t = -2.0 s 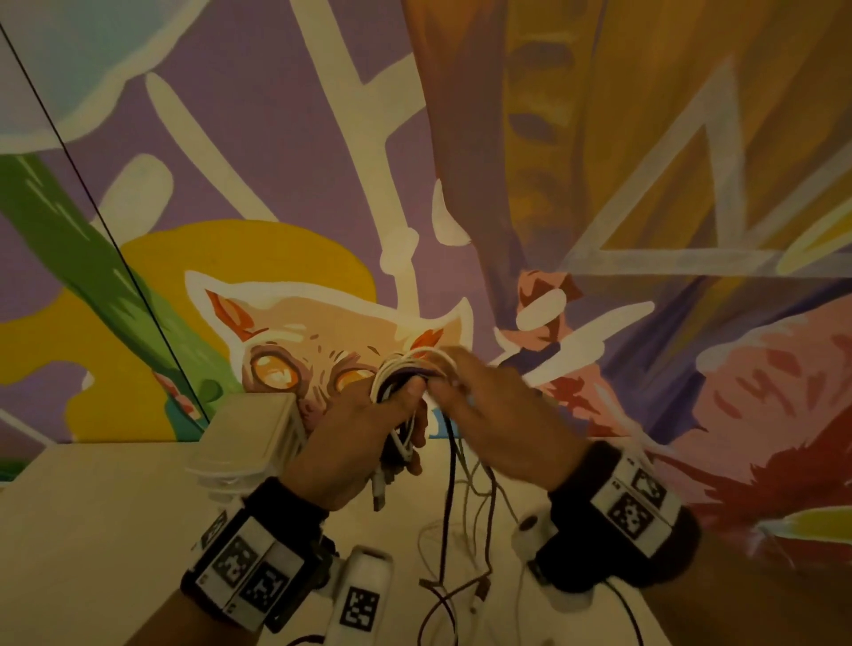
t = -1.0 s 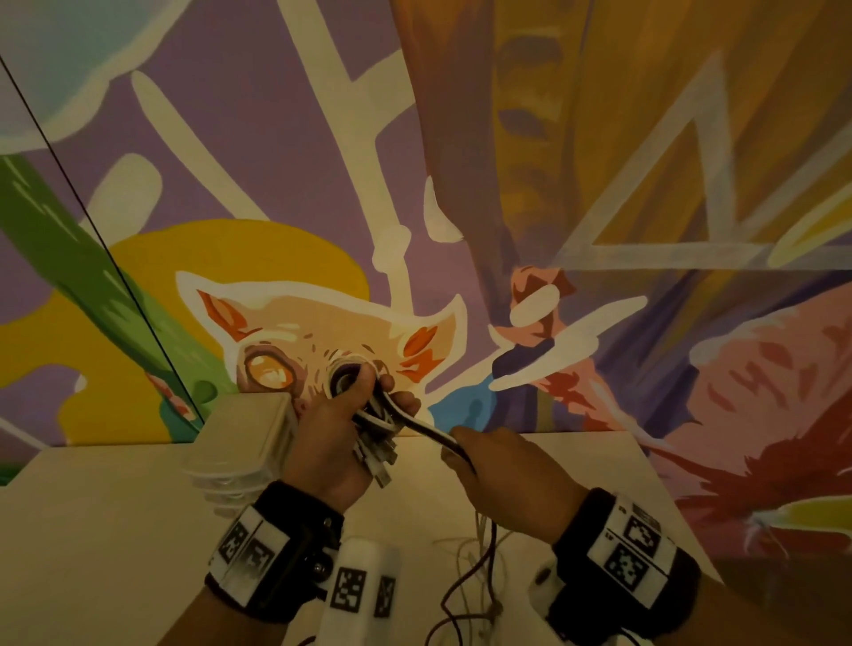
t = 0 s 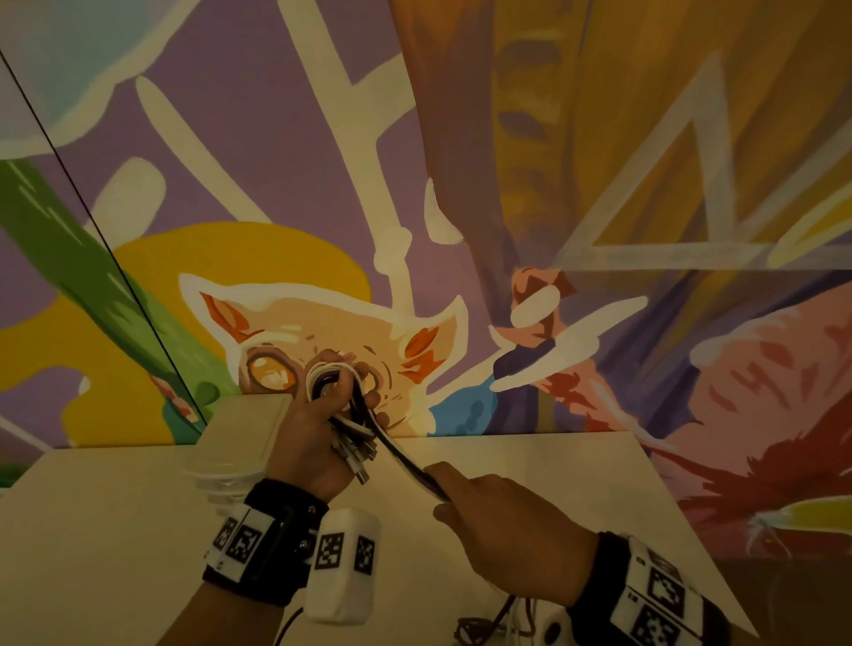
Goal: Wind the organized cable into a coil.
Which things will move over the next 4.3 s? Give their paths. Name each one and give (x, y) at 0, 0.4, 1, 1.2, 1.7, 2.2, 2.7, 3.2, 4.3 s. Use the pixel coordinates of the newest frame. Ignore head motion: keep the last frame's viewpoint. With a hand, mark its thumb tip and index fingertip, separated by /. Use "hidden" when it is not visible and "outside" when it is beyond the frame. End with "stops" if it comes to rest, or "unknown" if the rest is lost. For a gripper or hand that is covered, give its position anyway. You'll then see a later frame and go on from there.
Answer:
bundle of black and white cables: (346, 410) (350, 416) (395, 412) (397, 423) (359, 411) (329, 371) (369, 414) (385, 429) (287, 360)
left hand: (354, 372)/(365, 355) (369, 376)/(366, 377) (417, 434)/(434, 383) (416, 437)/(426, 366) (374, 369)/(376, 366) (336, 332)/(339, 328) (397, 384)/(388, 384) (419, 440)/(421, 401) (294, 317)/(284, 303)
right hand: (433, 511)/(425, 478) (435, 500)/(412, 456) (426, 378)/(423, 361) (427, 439)/(423, 421) (410, 440)/(415, 433) (433, 483)/(444, 396) (389, 474)/(386, 453) (419, 400)/(422, 385) (452, 480)/(456, 440)

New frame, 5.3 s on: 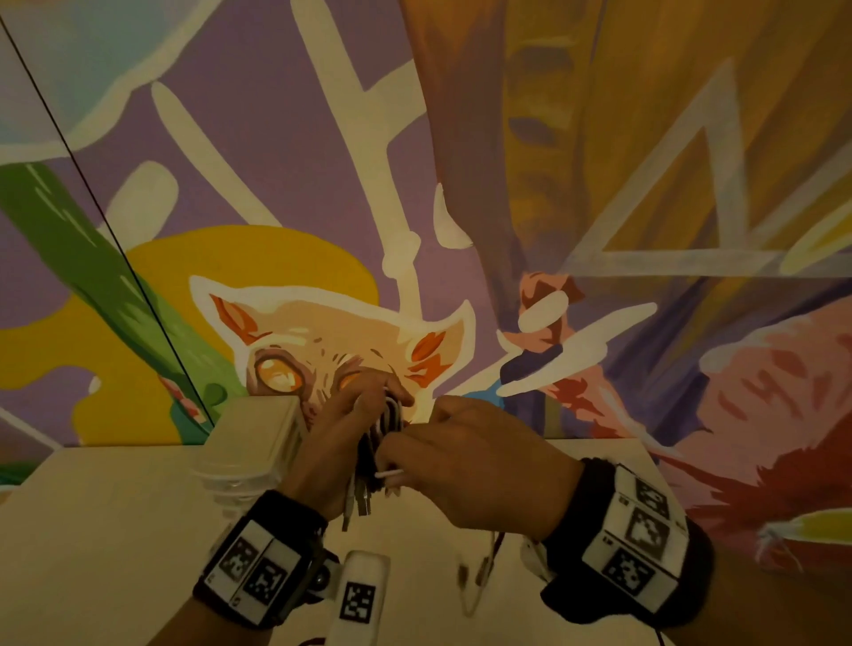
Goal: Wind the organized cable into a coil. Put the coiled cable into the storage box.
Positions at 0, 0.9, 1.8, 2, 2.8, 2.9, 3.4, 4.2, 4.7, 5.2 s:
bundle of black and white cables: (378, 440) (387, 463) (380, 448) (384, 452) (353, 431) (344, 421) (397, 486) (385, 472) (324, 514) (237, 542)
left hand: (382, 377)/(403, 397) (415, 453)/(428, 406) (399, 419)/(394, 395) (412, 426)/(402, 396) (373, 401)/(363, 380) (360, 379)/(344, 368) (419, 435)/(427, 425) (390, 430)/(409, 404) (327, 468)/(326, 465) (232, 505)/(228, 536)
right hand: (408, 494)/(398, 471) (443, 466)/(432, 421) (413, 459)/(419, 451) (420, 461)/(424, 456) (452, 545)/(410, 515) (471, 527)/(424, 509) (399, 440)/(383, 428) (410, 447)/(416, 452) (358, 512)/(369, 496) (262, 486)/(267, 480)

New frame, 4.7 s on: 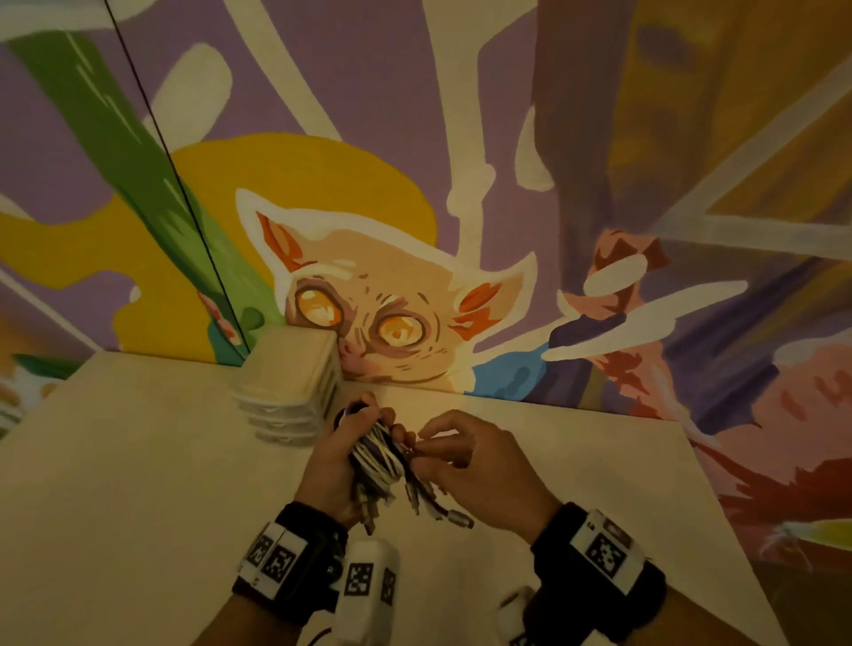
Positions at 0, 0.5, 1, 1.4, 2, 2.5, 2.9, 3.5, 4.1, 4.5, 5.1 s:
bundle of black and white cables: (378, 458) (271, 465) (265, 433) (257, 444) (199, 528) (213, 405) (231, 396) (261, 427) (259, 428) (258, 426) (253, 426)
clear plastic drawer: (280, 398) (280, 398) (261, 394) (253, 404) (244, 427) stops
left hand: (387, 412)/(381, 408) (269, 429)/(265, 459) (265, 407)/(253, 425) (262, 417)/(251, 433) (215, 488)/(220, 499) (221, 385)/(215, 381) (242, 370)/(227, 366) (288, 417)/(251, 406) (272, 406)/(244, 412) (266, 448)/(258, 428) (264, 484)/(249, 426)
right hand: (412, 461)/(424, 446) (301, 417)/(305, 411) (288, 389)/(281, 382) (286, 387)/(275, 381) (283, 392)/(276, 380) (290, 394)/(277, 381) (292, 391)/(281, 384) (269, 394)/(280, 382) (255, 405)/(284, 384) (277, 412)/(286, 380) (263, 425)/(284, 387)

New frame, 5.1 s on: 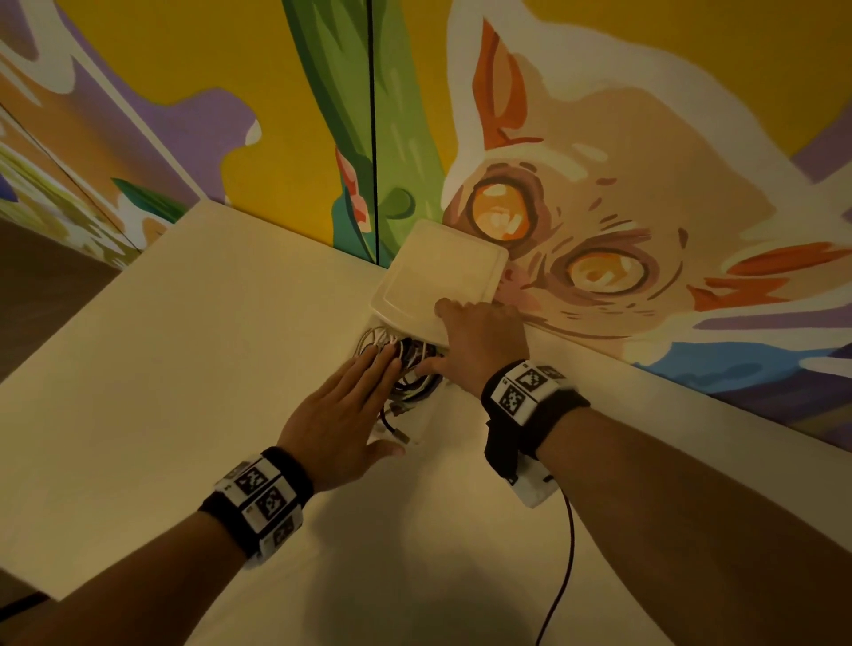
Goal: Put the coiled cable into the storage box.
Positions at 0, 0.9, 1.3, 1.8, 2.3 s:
bundle of black and white cables: (405, 369) (408, 363) (413, 350) stops
clear plastic drawer: (402, 380) (405, 371) (411, 354) stops
left hand: (413, 450)/(394, 362) (426, 411)/(411, 349) (419, 387)/(404, 347) (408, 378)/(407, 345) (387, 393)/(368, 368)
right hand: (414, 367)/(443, 319) (422, 350)/(443, 312) (435, 349)/(441, 309) (439, 352)/(441, 311) (459, 310)/(455, 280)

